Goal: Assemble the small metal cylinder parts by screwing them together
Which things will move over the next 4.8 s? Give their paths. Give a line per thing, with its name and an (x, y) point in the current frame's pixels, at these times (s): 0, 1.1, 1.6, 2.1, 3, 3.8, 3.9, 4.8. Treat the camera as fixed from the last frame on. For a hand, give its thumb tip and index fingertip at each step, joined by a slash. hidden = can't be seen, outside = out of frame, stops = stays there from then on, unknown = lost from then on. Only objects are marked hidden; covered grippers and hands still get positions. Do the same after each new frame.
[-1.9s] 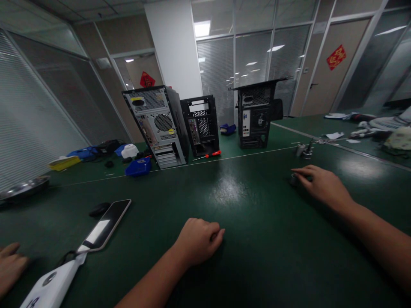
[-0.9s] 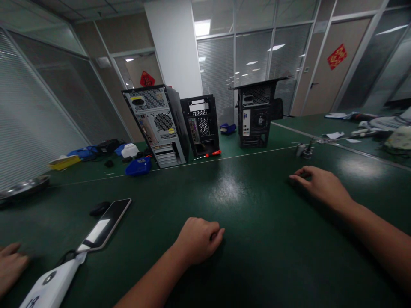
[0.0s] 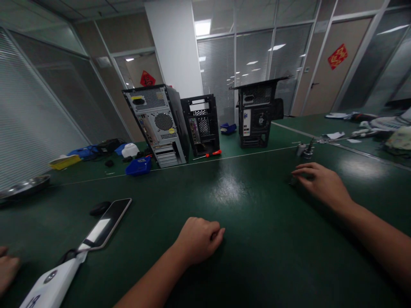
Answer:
small metal cylinder with pin: (293, 180) (293, 178) (244, 211) (232, 234) (237, 241) (296, 178) (297, 178) (295, 182)
left hand: (222, 231)/(213, 240) (223, 231)/(214, 240) (223, 230)/(214, 237) (226, 239)/(221, 239) (232, 247)/(226, 251) (227, 240)/(218, 246) stops
right hand: (297, 177)/(293, 174) (287, 181)/(290, 175) (246, 217)/(237, 205) (235, 238)/(226, 223) (237, 245)/(236, 243) (290, 180)/(290, 179) (291, 180)/(291, 179) (289, 185)/(286, 183)

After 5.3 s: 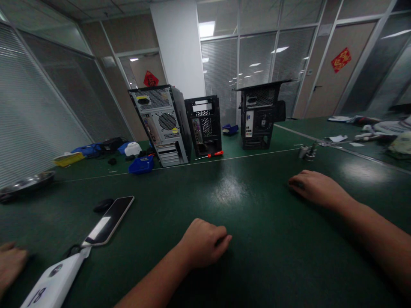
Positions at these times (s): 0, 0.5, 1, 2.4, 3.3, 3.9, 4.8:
small metal cylinder with pin: (298, 185) (294, 184) (290, 183) (288, 184) (284, 183) (285, 184) (287, 185)
right hand: (293, 187)/(289, 185) (293, 187)/(288, 185) (295, 182)/(291, 176) (296, 176)/(297, 179) (293, 182)/(286, 175) (289, 183)/(283, 177) (289, 180)/(286, 179)

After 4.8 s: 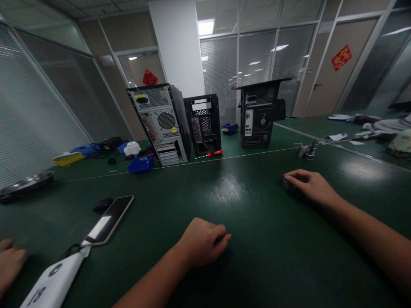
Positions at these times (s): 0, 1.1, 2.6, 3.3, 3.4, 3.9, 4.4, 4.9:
small metal cylinder with pin: (286, 184) (281, 181) (237, 232) (238, 232) (238, 232) (238, 232) (238, 227) (242, 222)
left hand: (228, 238)/(219, 244) (227, 237)/(218, 243) (228, 236)/(226, 231) (227, 236)/(226, 231) (227, 237)/(226, 232) (226, 236)/(225, 234) (223, 233)/(223, 234) (228, 236)/(227, 233)
right hand: (288, 178)/(285, 177) (280, 189)/(278, 177) (246, 237)/(229, 226) (247, 237)/(231, 227) (246, 237)/(231, 227) (247, 238)/(231, 227) (247, 233)/(230, 220) (249, 232)/(232, 215)

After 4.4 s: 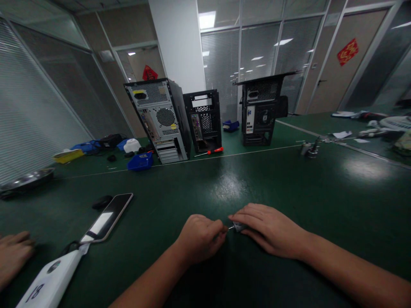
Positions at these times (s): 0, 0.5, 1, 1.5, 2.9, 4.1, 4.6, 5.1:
small metal cylinder with pin: (238, 227) (242, 222) (248, 242) (250, 226) (290, 176) (295, 183) stops
left hand: (223, 233)/(222, 234) (227, 236)/(226, 232) (233, 243)/(231, 241) (232, 242)/(230, 242) (228, 240)/(221, 244) stops
right hand: (247, 233)/(230, 220) (248, 232)/(231, 215) (240, 243)/(238, 239) (247, 230)/(244, 227) (283, 177)/(281, 174) (292, 178)/(293, 175) stops

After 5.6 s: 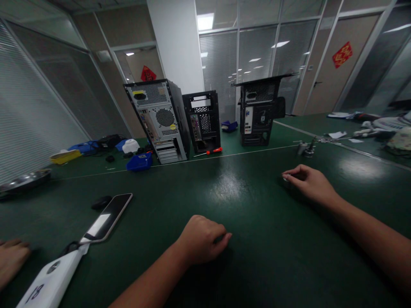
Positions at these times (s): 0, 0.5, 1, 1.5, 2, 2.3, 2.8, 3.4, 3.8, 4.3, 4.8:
small metal cylinder with pin: (286, 181) (286, 182) (286, 181) (285, 181) (286, 181) (280, 182) (279, 182) stops
right hand: (286, 177)/(287, 176) (286, 177)/(284, 173) (284, 178)/(283, 176) (284, 178)/(284, 176) (286, 177)/(288, 176) (284, 177)/(285, 176) (284, 177)/(283, 174) (282, 180)/(280, 178) (280, 182)/(282, 183) (280, 182)/(280, 183) (280, 181)/(277, 180)

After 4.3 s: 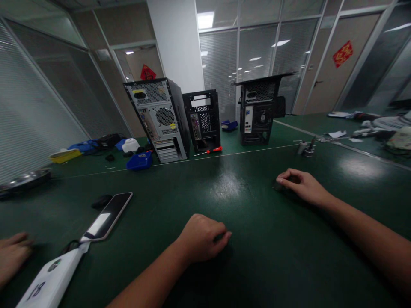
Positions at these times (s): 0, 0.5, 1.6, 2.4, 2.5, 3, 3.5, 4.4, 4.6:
small metal cylinder with pin: (279, 185) (278, 184) (277, 184) (277, 184) (277, 184) (278, 184) (276, 180) (239, 225) (239, 224)
right hand: (280, 181)/(280, 182) (280, 180)/(276, 179) (279, 180)/(276, 179) (279, 180)/(276, 177) (279, 180)/(276, 177) (279, 179)/(277, 180) (275, 187)/(269, 175) (247, 238)/(230, 230) (245, 237)/(232, 231)

